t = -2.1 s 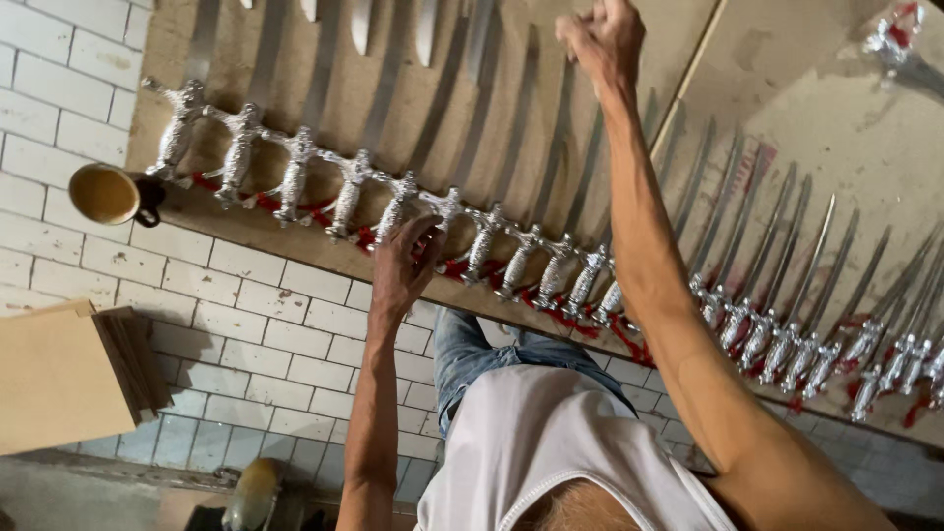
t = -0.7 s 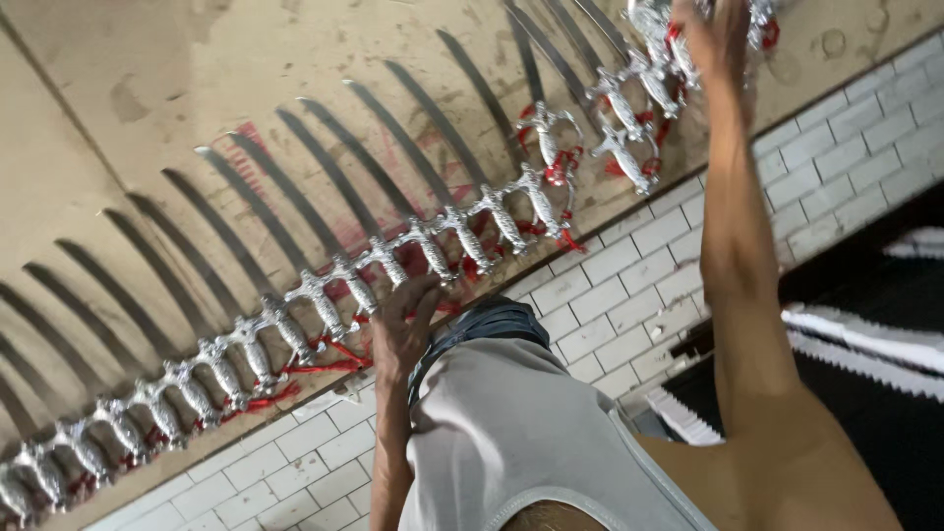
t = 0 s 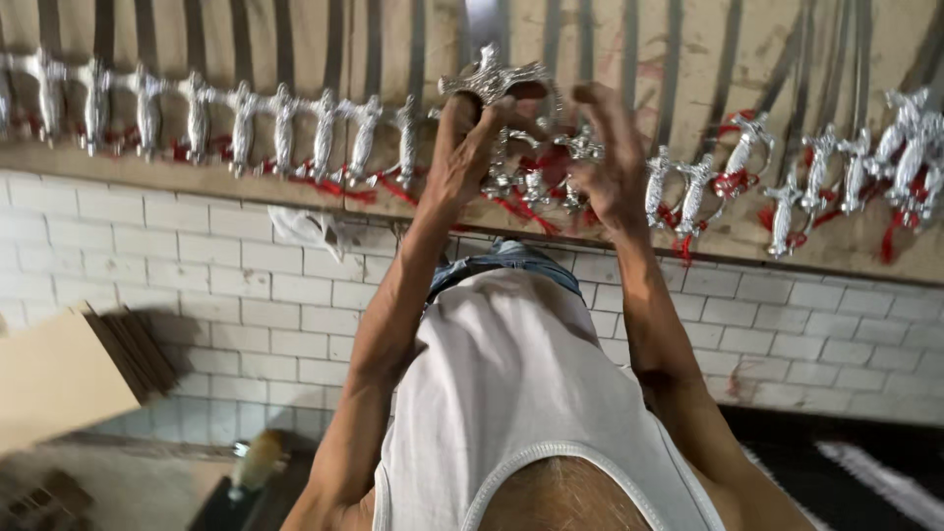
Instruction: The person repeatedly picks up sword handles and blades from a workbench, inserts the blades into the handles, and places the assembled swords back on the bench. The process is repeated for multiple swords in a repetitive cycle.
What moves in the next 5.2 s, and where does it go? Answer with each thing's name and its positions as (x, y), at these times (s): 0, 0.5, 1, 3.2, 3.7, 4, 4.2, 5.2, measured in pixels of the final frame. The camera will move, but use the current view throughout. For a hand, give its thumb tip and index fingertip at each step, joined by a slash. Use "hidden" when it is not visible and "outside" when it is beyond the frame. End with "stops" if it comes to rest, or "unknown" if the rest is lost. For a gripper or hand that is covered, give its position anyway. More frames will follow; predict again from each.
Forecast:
curved sword with silver hilt and red tassel: (487, 62) (469, 79) (451, 91) hidden hidden outside outside hidden
left hand: (508, 101)/(531, 101) (477, 105)/(518, 112) (473, 121)/(489, 137) (336, 100)/(315, 66) (337, 102)/(319, 66) (338, 100)/(313, 62) (337, 105)/(316, 66) (390, 103)/(380, 92)
right hand: (565, 174)/(572, 109) (526, 182)/(510, 175) (536, 200)/(532, 167) unknown

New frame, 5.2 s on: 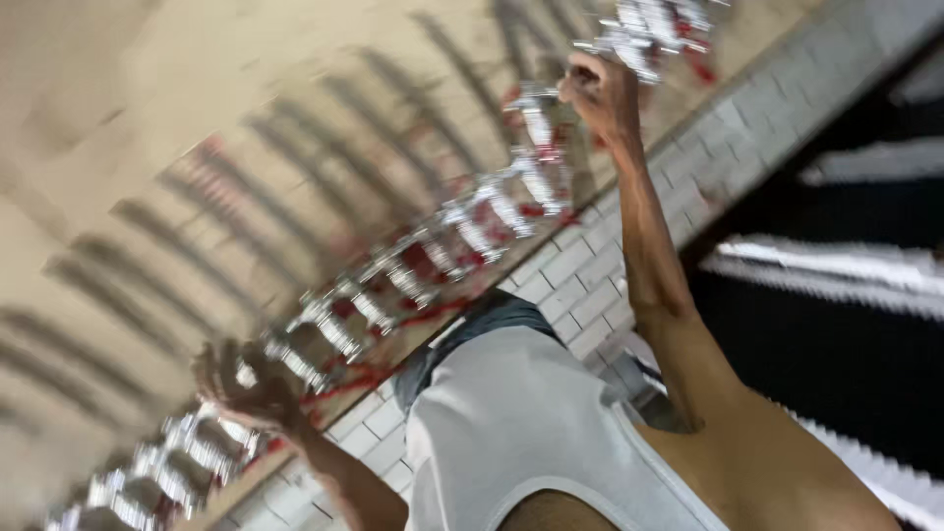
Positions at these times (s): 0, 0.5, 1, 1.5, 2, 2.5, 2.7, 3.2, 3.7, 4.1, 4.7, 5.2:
curved sword with silver hilt and red tassel: hidden hidden hidden (312, 244) (257, 289) (264, 289) (281, 277) (286, 286) (309, 270) (274, 396) outside outside
left hand: (245, 336)/(229, 338) (428, 271)/(429, 261) (427, 239)/(413, 214) (356, 254)/(361, 240) (298, 307)/(304, 285) (302, 307)/(309, 271) (304, 305)/(315, 270) (331, 284)/(342, 254) (345, 287)/(350, 264) (263, 423)/(255, 402) (205, 364)/(179, 350) (223, 371)/(210, 362)

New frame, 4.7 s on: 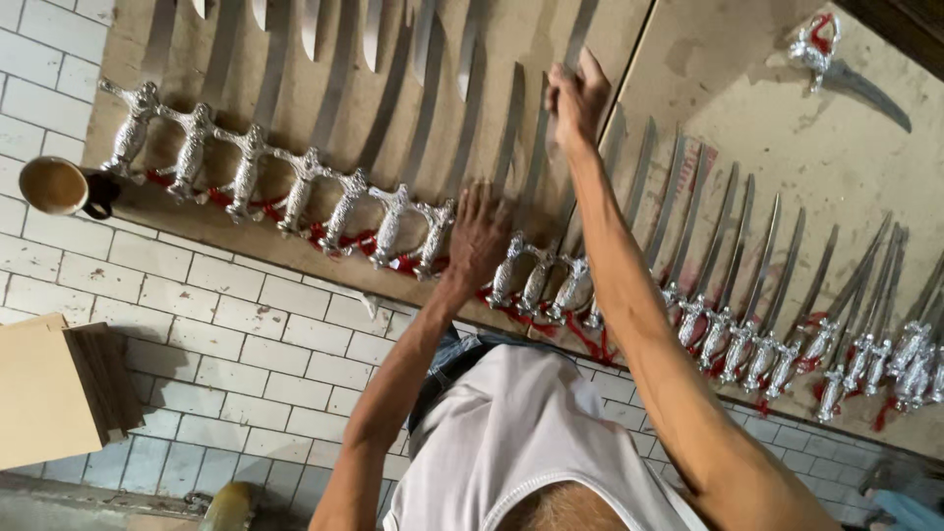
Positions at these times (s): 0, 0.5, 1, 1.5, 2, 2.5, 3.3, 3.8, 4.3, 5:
curved sword with silver hilt and red tassel: (580, 30) (502, 62) (505, 62) (513, 47) (514, 79) stops
curved sword with silver hilt and red tassel: hidden hidden hidden hidden hidden hidden hidden hidden (874, 367) (782, 298)
left hand: (507, 226)/(512, 204) (514, 244)/(509, 229) (497, 242)/(509, 226) (499, 242)/(504, 224) (494, 242)/(502, 223) (503, 236)/(494, 213) (491, 233)/(491, 217) (571, 285)/(575, 277) (733, 403)/(745, 390) (793, 344)/(776, 332)
right hand: (553, 57)/(576, 25) (502, 22)/(509, 26) (506, 33)/(527, 26) (509, 28)/(528, 24) (560, 38)/(581, 32) (517, 158)/(550, 133) (603, 232)/(626, 216) (823, 360)/(819, 363) (855, 364)/(878, 362) (801, 382)/(799, 369)

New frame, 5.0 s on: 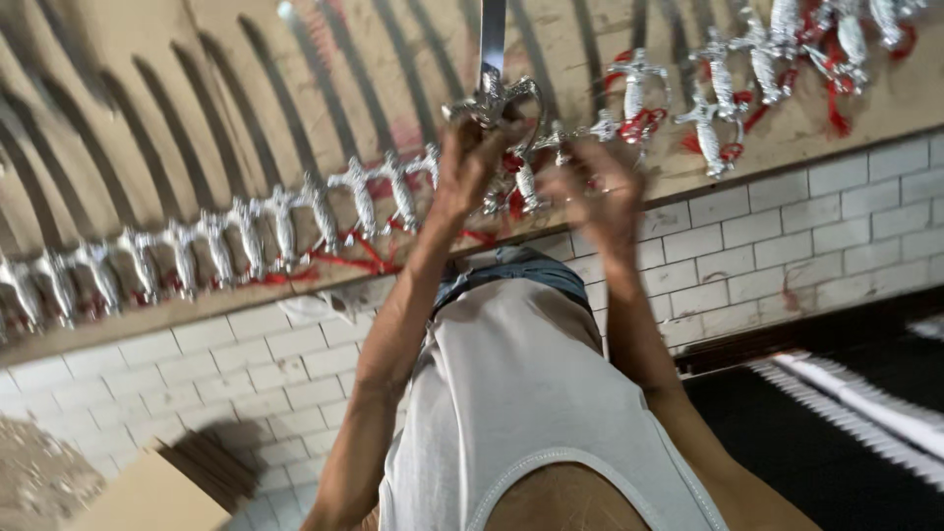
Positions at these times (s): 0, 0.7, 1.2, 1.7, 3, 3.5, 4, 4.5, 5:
curved sword with silver hilt and red tassel: (491, 81) (444, 112) (431, 117) (332, 167) hidden (107, 67) stops
curved sword with silver hilt and red tassel: hidden hidden hidden hidden hidden hidden hidden (811, 67) (791, 34)
left hand: (517, 127)/(521, 122) (467, 138)/(491, 141) (464, 167)/(482, 164) (266, 181)/(244, 150) (223, 262)/(230, 253) (194, 267)/(198, 257) (244, 236)/(243, 224) (461, 198)/(468, 192) (530, 202)/(533, 191)
right hand: (555, 164)/(555, 148) (524, 195)/(505, 189) (534, 190)/(530, 167) (451, 187)/(441, 171) unknown

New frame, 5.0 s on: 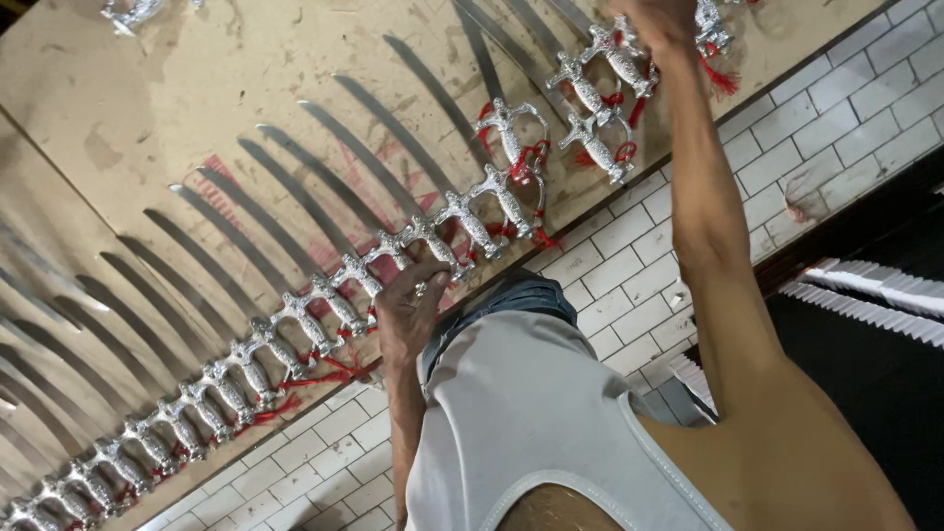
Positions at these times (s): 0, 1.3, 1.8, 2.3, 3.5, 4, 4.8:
curved sword with silver hilt and red tassel: (637, 12) (162, 329) (154, 346) (304, 362) outside (23, 309) (1, 317)
left hand: (443, 276)/(444, 263) (279, 241)/(324, 258) (279, 237)/(328, 257) (377, 317)/(362, 309) (242, 414)/(236, 406) (232, 408)/(227, 399) (246, 382)/(244, 372)
right hand: outside/(616, 8) (402, 240)/(380, 242) (433, 277)/(413, 276) (435, 270)/(401, 251) (91, 199)/(82, 183) (117, 212)/(118, 200) (363, 196)/(366, 178)

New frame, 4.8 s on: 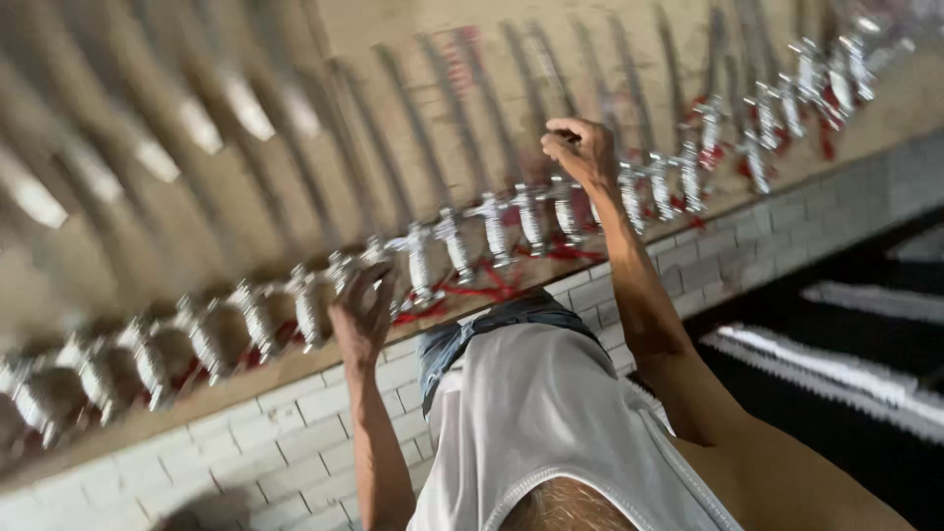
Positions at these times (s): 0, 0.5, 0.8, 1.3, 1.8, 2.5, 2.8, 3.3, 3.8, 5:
curved sword with silver hilt and red tassel: hidden (835, 78) (845, 75) (862, 70) (511, 241) (416, 296) (437, 242) (446, 209) outside outside
left hand: (389, 276)/(385, 266) (526, 239)/(520, 230) (634, 243)/(631, 231) (649, 238)/(645, 227) (542, 237)/(533, 235) (475, 312)/(472, 284) (475, 252)/(456, 255) (377, 238)/(349, 217) (447, 194)/(419, 167) (460, 203)/(439, 177)
right hand: (546, 138)/(549, 123) (762, 117)/(759, 111) unknown

